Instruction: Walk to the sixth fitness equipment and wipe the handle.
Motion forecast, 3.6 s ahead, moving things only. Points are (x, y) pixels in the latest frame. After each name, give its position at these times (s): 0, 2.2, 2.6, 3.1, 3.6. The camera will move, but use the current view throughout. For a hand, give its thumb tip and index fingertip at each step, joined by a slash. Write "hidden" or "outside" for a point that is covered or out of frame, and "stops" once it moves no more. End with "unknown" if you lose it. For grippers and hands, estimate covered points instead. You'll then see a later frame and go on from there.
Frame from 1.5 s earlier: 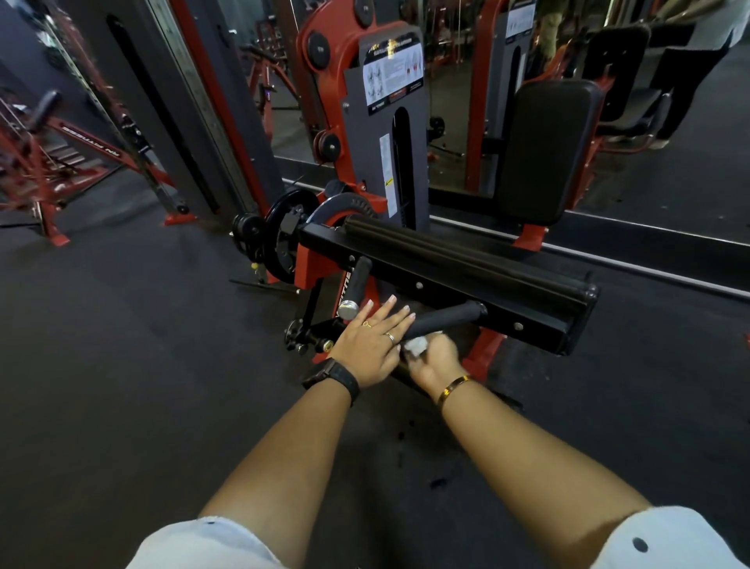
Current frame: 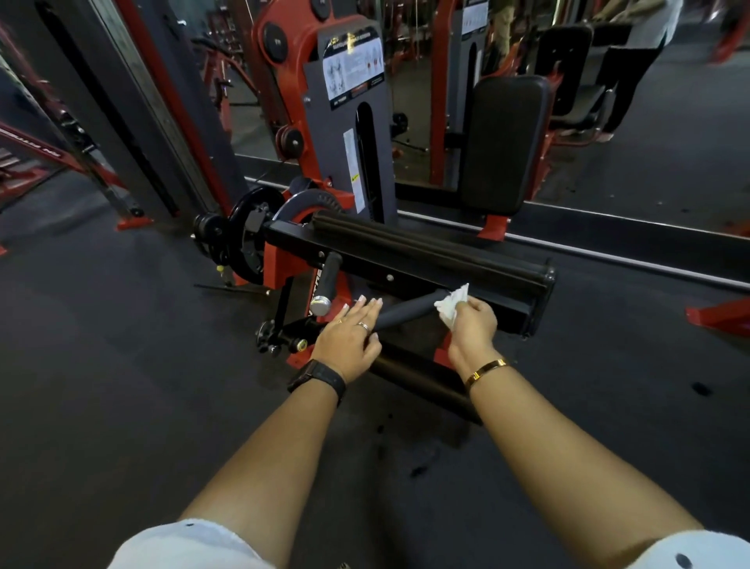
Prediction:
white wet wipe: (451, 305) (433, 296) (378, 284) hidden hidden
left hand: (375, 338)/(377, 309) (375, 332)/(364, 293) (319, 302)/(352, 302) (290, 317)/(343, 314) (339, 302)/(361, 301)
right hand: (457, 305)/(460, 291) (445, 310)/(438, 299) (387, 296)/(377, 280) (356, 352)/(349, 344) (364, 343)/(350, 327)

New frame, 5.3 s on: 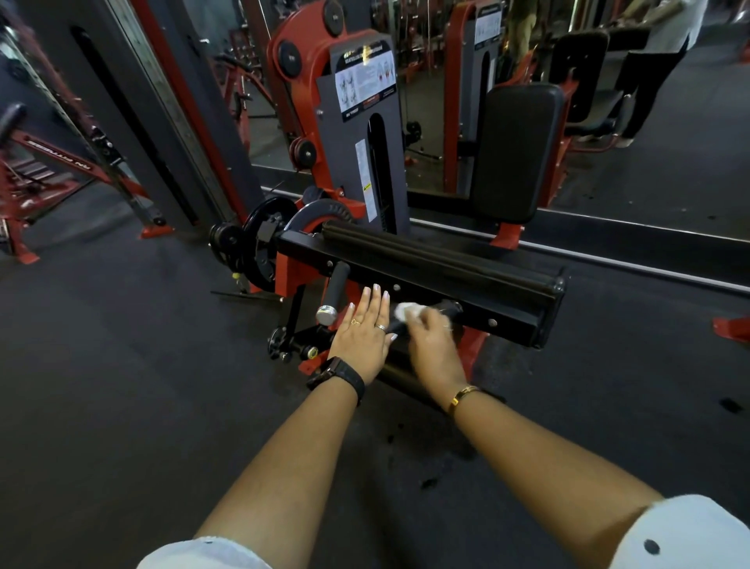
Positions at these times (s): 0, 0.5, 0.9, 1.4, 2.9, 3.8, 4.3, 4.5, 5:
white wet wipe: (408, 311) (405, 307) hidden hidden (445, 292) (363, 305) (385, 307) (393, 308) (414, 310)
left hand: (390, 328)/(381, 287) (391, 329)/(380, 288) (392, 328)/(381, 287) (390, 329)/(381, 287) (392, 329)/(379, 288) (332, 318)/(361, 317) (324, 322)/(364, 322) (329, 313)/(369, 319) (345, 302)/(367, 311)
right hand: (411, 327)/(407, 319) (410, 326)/(404, 310) (409, 312)/(403, 305) (399, 317)/(391, 294) (448, 309)/(442, 297) (370, 305)/(367, 298) (375, 354)/(360, 349) (370, 356)/(354, 349) (440, 332)/(418, 304)

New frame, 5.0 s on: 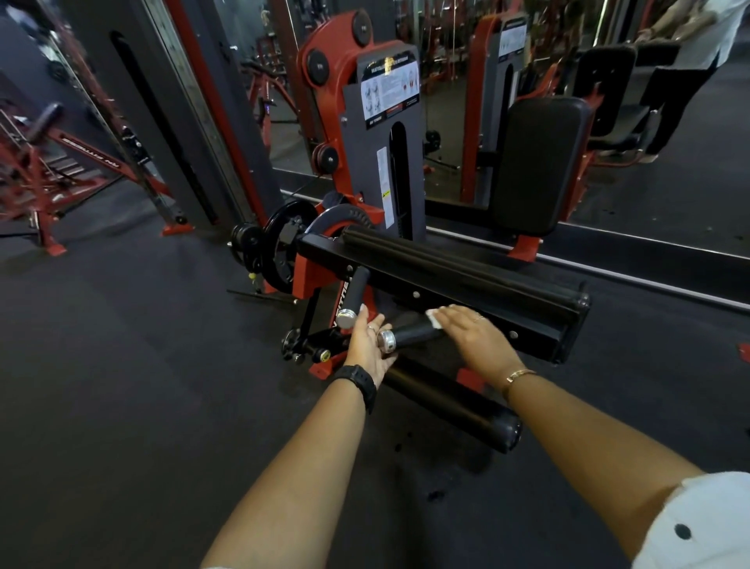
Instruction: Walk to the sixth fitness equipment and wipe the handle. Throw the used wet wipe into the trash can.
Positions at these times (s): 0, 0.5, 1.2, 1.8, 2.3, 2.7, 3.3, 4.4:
white wet wipe: (434, 318) (417, 329) (444, 310) (435, 317) (525, 312) (644, 351) outside hidden
left hand: (366, 307)/(386, 316) (408, 317)/(399, 298) (406, 344)/(403, 292) (431, 302)/(434, 289) (517, 297)/(528, 301) (617, 304)/(647, 336) outside unknown
right hand: (459, 341)/(438, 313) (454, 349)/(435, 317) (466, 329)/(454, 305) (438, 314)/(419, 301) (557, 295)/(536, 299) (734, 342)/(665, 344) outside unknown

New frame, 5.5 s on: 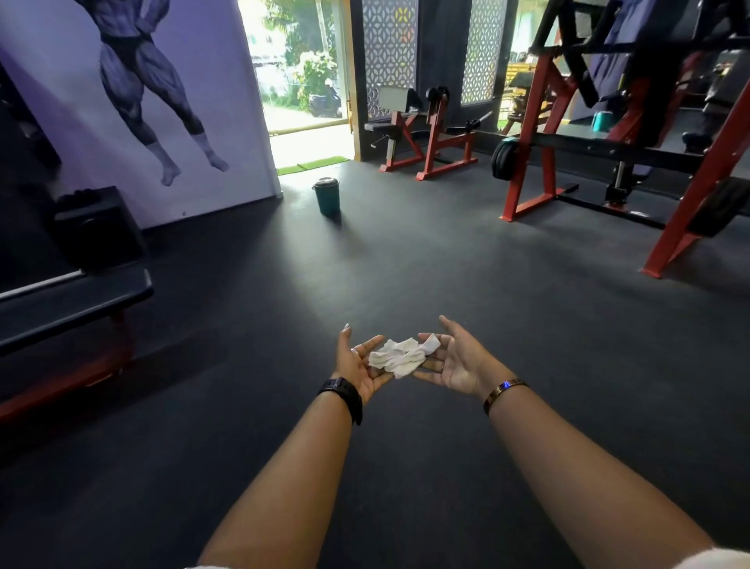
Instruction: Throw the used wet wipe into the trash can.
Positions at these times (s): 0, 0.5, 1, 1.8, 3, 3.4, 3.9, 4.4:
white wet wipe: (402, 355) (394, 245) (370, 192) (357, 147) (338, 118) (331, 117) (327, 115) (323, 115)
left hand: (357, 319)/(391, 336) (365, 227)/(385, 242) (349, 176)/(365, 186) (341, 137)/(352, 143) (327, 112)/(335, 118) (321, 112)/(328, 117) (318, 111)/(325, 116) (314, 111)/(320, 116)
right hand: (436, 313)/(416, 334) (412, 222)/(404, 237) (383, 174)/(377, 183) (364, 136)/(361, 142) (342, 111)/(341, 115) (334, 112)/(333, 114) (328, 110)/(327, 114) (324, 110)/(323, 114)

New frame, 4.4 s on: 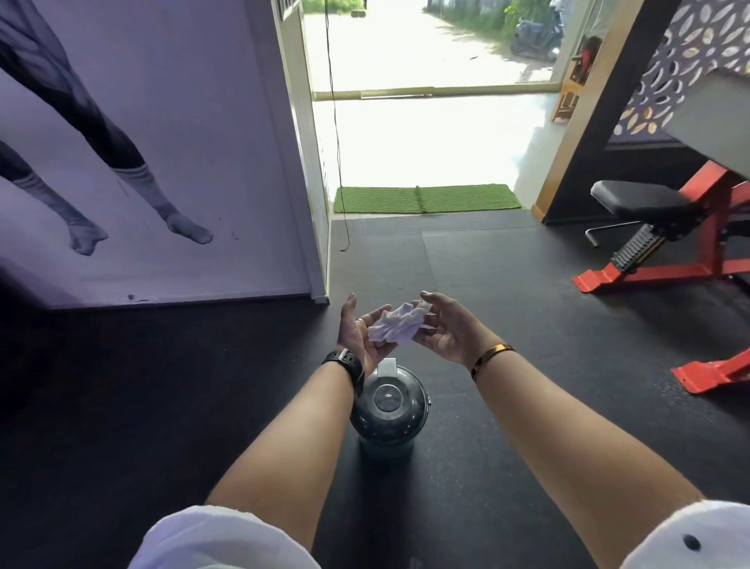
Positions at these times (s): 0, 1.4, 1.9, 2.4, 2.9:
white wet wipe: (398, 324) (358, 284) (366, 306) (387, 347) (387, 359)
left hand: (360, 295)/(391, 313) (324, 258)/(355, 275) (334, 280)/(364, 297) (360, 314)/(382, 338) (334, 316)/(343, 339)
right hand: (417, 297)/(408, 306) (374, 289)/(364, 275) (377, 300)/(374, 295) (404, 343)/(397, 339) (411, 322)/(414, 327)

